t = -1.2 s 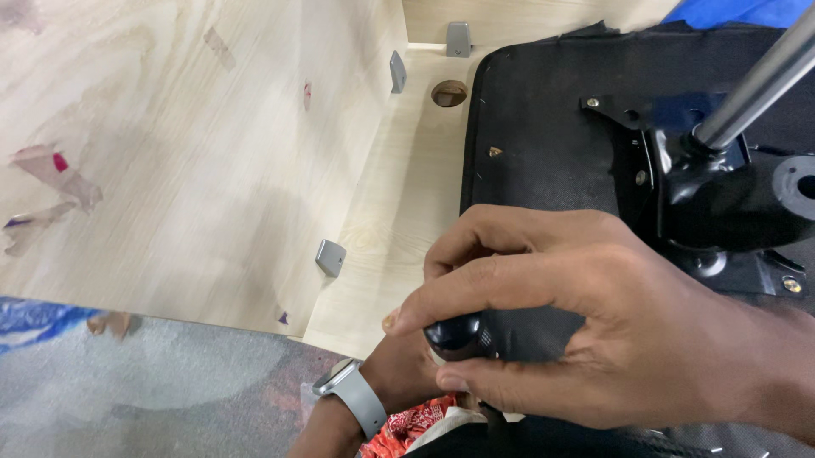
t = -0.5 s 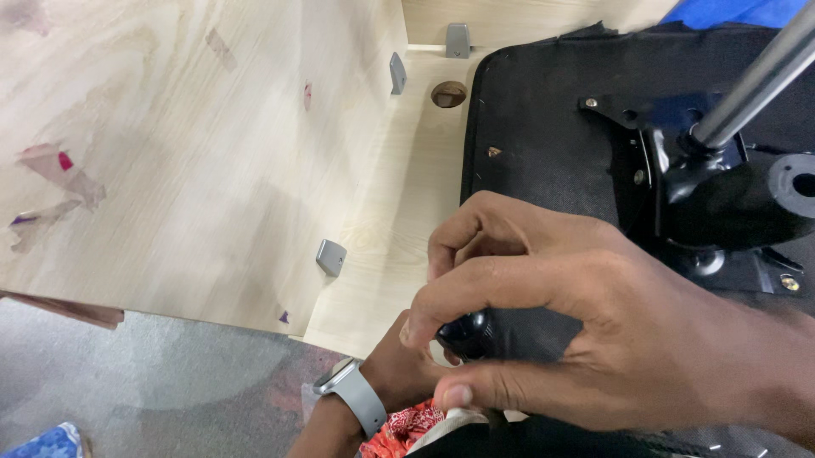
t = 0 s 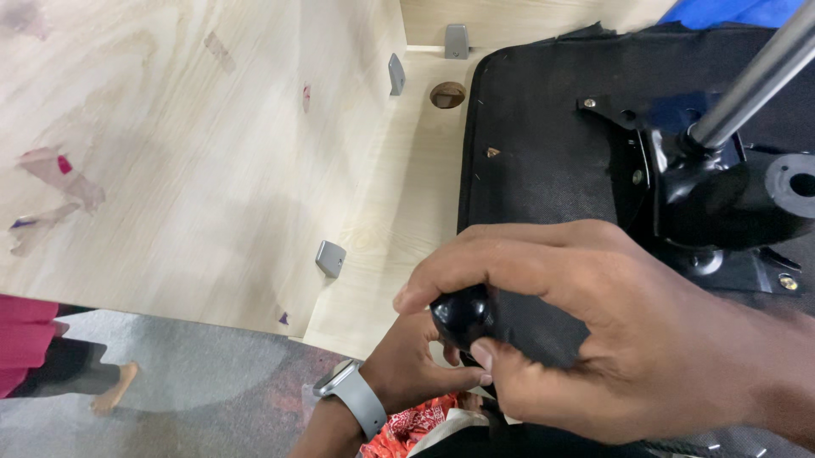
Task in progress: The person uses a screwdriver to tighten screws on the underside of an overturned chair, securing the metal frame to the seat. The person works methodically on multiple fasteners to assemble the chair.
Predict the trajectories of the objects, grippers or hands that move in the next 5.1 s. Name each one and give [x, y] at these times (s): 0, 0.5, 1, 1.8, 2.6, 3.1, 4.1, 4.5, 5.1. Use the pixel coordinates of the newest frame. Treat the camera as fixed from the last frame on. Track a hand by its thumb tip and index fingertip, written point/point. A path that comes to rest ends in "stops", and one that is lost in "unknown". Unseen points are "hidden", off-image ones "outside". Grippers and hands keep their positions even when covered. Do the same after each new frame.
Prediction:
black-handled screwdriver: [463, 318] [481, 323] [458, 316] [463, 320] [468, 315] [459, 299] [473, 302] [463, 311] [469, 293]
left hand: [486, 379]/[464, 362] [486, 382]/[484, 360] [483, 379]/[484, 363] [488, 363]/[488, 324] [488, 369]/[483, 347] [486, 375]/[470, 369] [491, 372]/[480, 360] [490, 372]/[484, 360] [490, 376]/[478, 361]
right hand: [496, 362]/[414, 301] [518, 364]/[444, 339] [460, 365]/[408, 310] [453, 374]/[416, 324] [449, 381]/[422, 324] [484, 337]/[414, 272] [502, 336]/[427, 283] [464, 363]/[420, 303] [468, 343]/[431, 279]

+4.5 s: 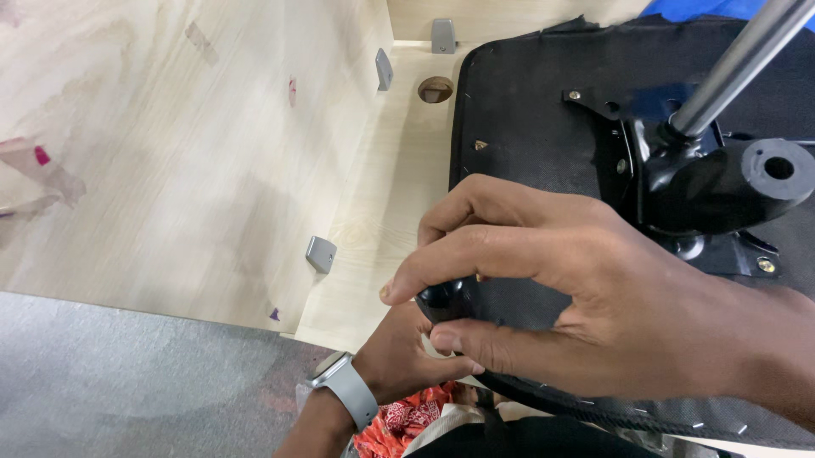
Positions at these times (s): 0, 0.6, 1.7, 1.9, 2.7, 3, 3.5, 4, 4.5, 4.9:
black-handled screwdriver: [447, 302] [452, 284] [467, 273] [476, 281] [475, 290] [471, 301] [471, 302] [457, 300] [469, 307] [463, 290]
right hand: [447, 353]/[404, 294] [452, 334]/[416, 271] [489, 304]/[433, 244] [509, 303]/[440, 263] [512, 314]/[437, 276] [461, 355]/[426, 297] [502, 343]/[433, 290] [474, 347]/[414, 283] [458, 364]/[423, 314] [476, 335]/[414, 274]

